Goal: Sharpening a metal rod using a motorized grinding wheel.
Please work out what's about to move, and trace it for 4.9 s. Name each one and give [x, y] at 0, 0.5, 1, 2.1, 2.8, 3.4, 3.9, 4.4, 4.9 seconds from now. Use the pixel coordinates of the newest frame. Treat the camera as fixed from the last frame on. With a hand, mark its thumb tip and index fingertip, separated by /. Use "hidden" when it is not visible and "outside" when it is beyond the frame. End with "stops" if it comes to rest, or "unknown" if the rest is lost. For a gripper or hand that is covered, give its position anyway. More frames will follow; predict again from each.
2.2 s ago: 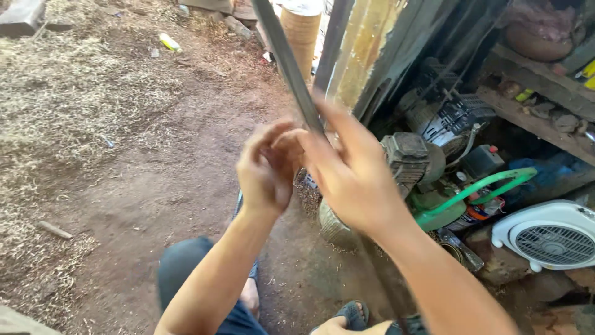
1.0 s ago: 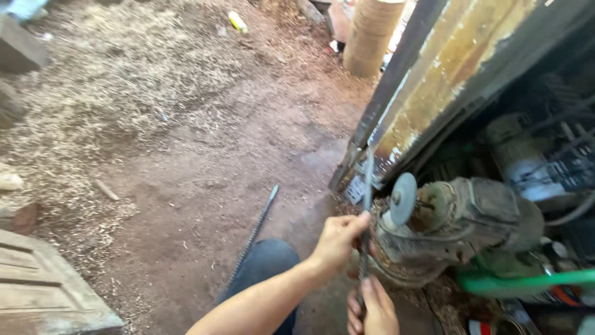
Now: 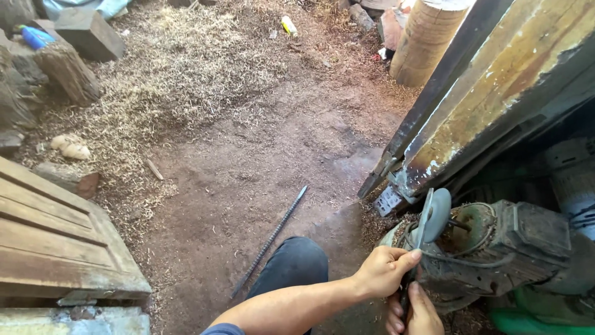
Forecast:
metal rod with flat chisel tip: [409, 274] [398, 307] [399, 305] [394, 326] [397, 314] [400, 300] [400, 312] [394, 322] [394, 334]
left hand: [418, 256]/[415, 272] [412, 274]/[409, 294] [413, 269]/[403, 286] [407, 297]/[398, 315] [409, 287]/[399, 307] [413, 269]/[405, 289] [412, 283]/[404, 303] [407, 295]/[397, 314] [406, 305]/[397, 325]
right hand: [415, 282]/[395, 287] [406, 305]/[393, 301] [407, 300]/[393, 302] [399, 330]/[383, 331] [401, 320]/[384, 321] [405, 301]/[391, 305] [404, 316]/[387, 318] [399, 328]/[381, 329] outside

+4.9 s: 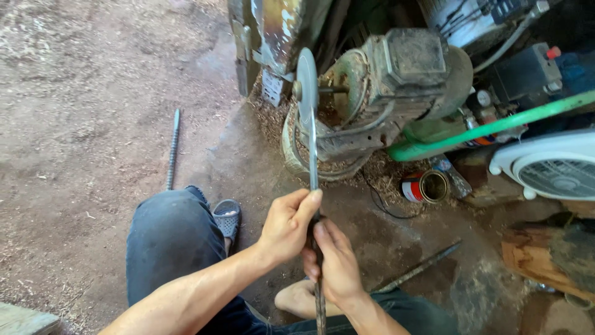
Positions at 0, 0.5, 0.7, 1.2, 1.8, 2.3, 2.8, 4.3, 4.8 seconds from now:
metal rod with flat chisel tip: [316, 223] [304, 225] [302, 223] [308, 225] [310, 220] [313, 201] [312, 204] [311, 213] [310, 204]
left hand: [316, 194]/[316, 214] [301, 198]/[323, 223] [298, 201]/[322, 225] [301, 203]/[326, 215] [300, 191]/[321, 209] [306, 156]/[323, 183] [307, 160]/[321, 185] [306, 174]/[320, 198] [304, 164]/[320, 189]
right hand: [320, 225]/[307, 233] [299, 244]/[308, 238] [300, 247]/[310, 239] [309, 246]/[314, 225] [318, 230]/[305, 219] [320, 196]/[308, 180] [317, 199]/[308, 183] [314, 213]/[301, 206] [314, 203]/[300, 194]

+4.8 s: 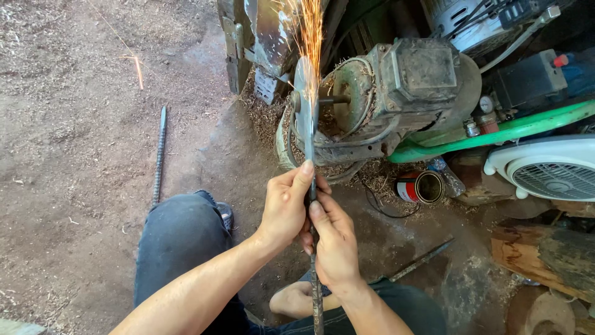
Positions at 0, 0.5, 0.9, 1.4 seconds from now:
metal rod with flat chisel tip: [312, 207] [312, 218] [314, 229] [325, 256]
left hand: [307, 165]/[322, 190] [307, 180]/[322, 201] [309, 191]/[323, 213] [345, 234]/[351, 249]
right hand: [316, 205]/[301, 194] [316, 218]/[302, 210] [316, 229]/[302, 220] [314, 267]/[333, 253]

